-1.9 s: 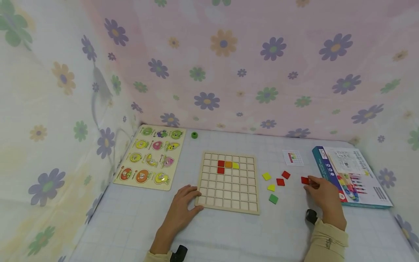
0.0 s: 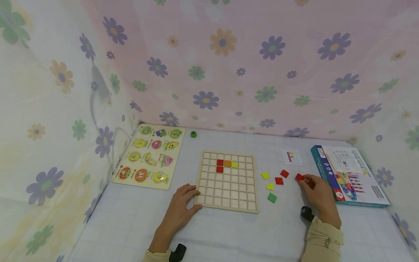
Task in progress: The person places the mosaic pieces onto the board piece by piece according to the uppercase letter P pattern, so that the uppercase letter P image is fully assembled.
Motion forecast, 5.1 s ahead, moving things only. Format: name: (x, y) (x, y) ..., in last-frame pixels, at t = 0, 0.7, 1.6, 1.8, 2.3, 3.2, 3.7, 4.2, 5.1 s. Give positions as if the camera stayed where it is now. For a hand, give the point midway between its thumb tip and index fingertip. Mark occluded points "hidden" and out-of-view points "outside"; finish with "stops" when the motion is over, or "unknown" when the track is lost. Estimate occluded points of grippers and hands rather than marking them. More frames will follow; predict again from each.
red square mosaic tile: (299, 178) (285, 173) (249, 169) (241, 170) (225, 172) (219, 176) stops
right hand: (306, 181) (290, 175) (255, 172) (247, 173) (231, 175) (224, 179) (224, 179) (224, 179) (249, 171)

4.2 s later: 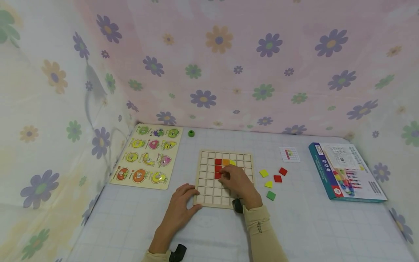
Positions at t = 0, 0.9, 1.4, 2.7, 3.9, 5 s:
red square mosaic tile: (278, 178) (278, 178) hidden (277, 179) (275, 175) (248, 173)
right hand: (223, 178) (248, 169) (278, 175) (285, 182) (282, 178) (255, 176)

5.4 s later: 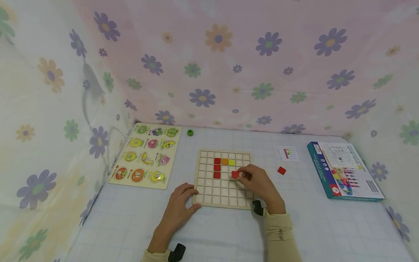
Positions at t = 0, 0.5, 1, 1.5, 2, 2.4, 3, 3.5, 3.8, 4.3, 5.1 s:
red square mosaic tile: (235, 175) (222, 178) (217, 182) stops
right hand: (241, 178) (228, 181) (222, 184) (221, 185) (222, 185) (221, 185) (230, 179) (256, 173) (269, 172) (286, 174) (288, 175)

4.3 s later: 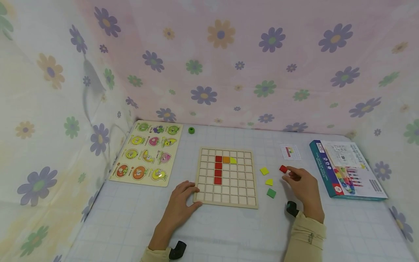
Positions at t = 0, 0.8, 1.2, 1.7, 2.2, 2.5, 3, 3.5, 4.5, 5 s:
red square mosaic tile: (283, 169) (283, 169) (284, 169) (283, 169) (282, 169) (282, 169) (283, 169) (272, 165) (239, 171) (225, 179)
right hand: (288, 173) (290, 174) (290, 173) (290, 171) (290, 172) (289, 172) (289, 171) (279, 168) (245, 175) (232, 182)

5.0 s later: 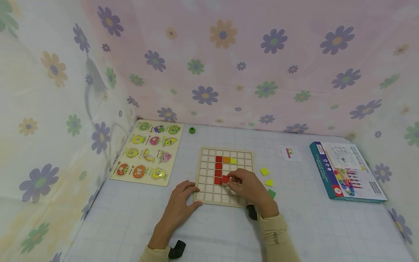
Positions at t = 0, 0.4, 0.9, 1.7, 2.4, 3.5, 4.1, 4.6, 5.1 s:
red square mosaic tile: (225, 179) (219, 185) (218, 188) stops
right hand: (232, 183) (224, 188) (223, 191) (222, 191) (222, 190) (224, 189) (257, 179) (276, 184) (276, 191)

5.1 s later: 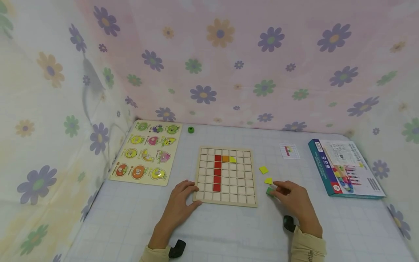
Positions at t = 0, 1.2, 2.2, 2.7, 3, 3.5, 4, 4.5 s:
green square mosaic tile: (270, 191) (270, 189) (255, 183) (239, 173) (233, 172) (225, 172) stops
right hand: (276, 189) (276, 192) (260, 186) (244, 177) (238, 175) (231, 175) stops

